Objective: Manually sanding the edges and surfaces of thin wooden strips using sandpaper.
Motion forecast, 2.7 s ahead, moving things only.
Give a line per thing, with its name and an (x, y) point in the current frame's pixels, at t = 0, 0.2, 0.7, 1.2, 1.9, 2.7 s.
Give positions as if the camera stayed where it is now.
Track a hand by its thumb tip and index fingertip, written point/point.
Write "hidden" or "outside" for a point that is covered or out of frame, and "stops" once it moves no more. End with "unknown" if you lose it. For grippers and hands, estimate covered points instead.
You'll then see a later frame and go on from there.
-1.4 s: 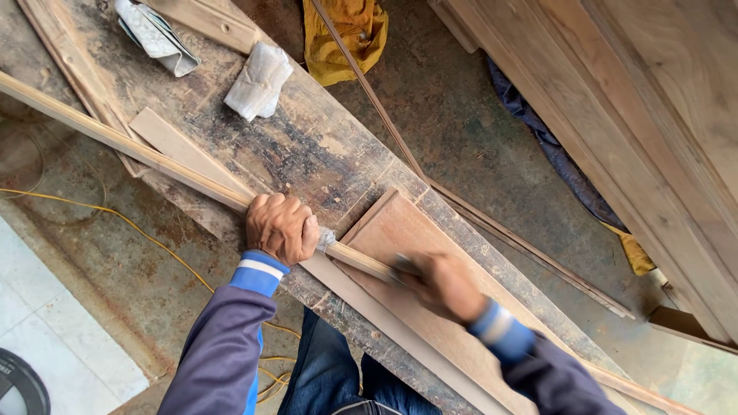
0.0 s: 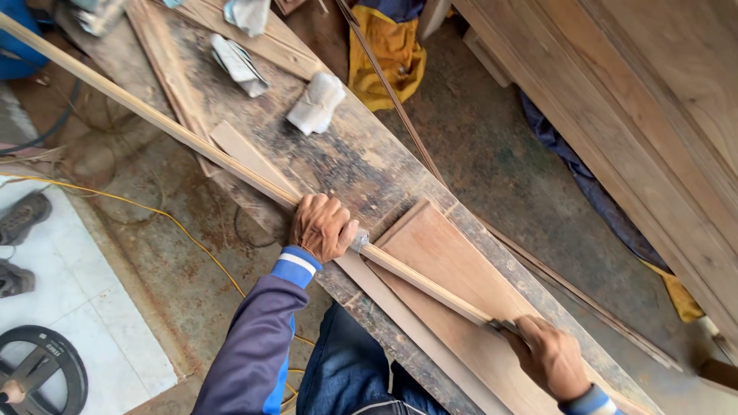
long thin wooden strip: (346, 240) (345, 237) (303, 208) (284, 201) (262, 187) (255, 187)
small dark folded sandpaper: (507, 331) (519, 343) (414, 263) (379, 246) (334, 223) (358, 243)
left hand: (350, 216)/(336, 220) (312, 194)/(300, 200) (280, 177)/(268, 176) (277, 177)/(265, 178) stops
right hand: (503, 334)/(520, 335) (517, 347)/(535, 350) (414, 271)/(414, 267) (373, 256)/(389, 260) (331, 232)/(340, 233) (352, 250)/(367, 254)

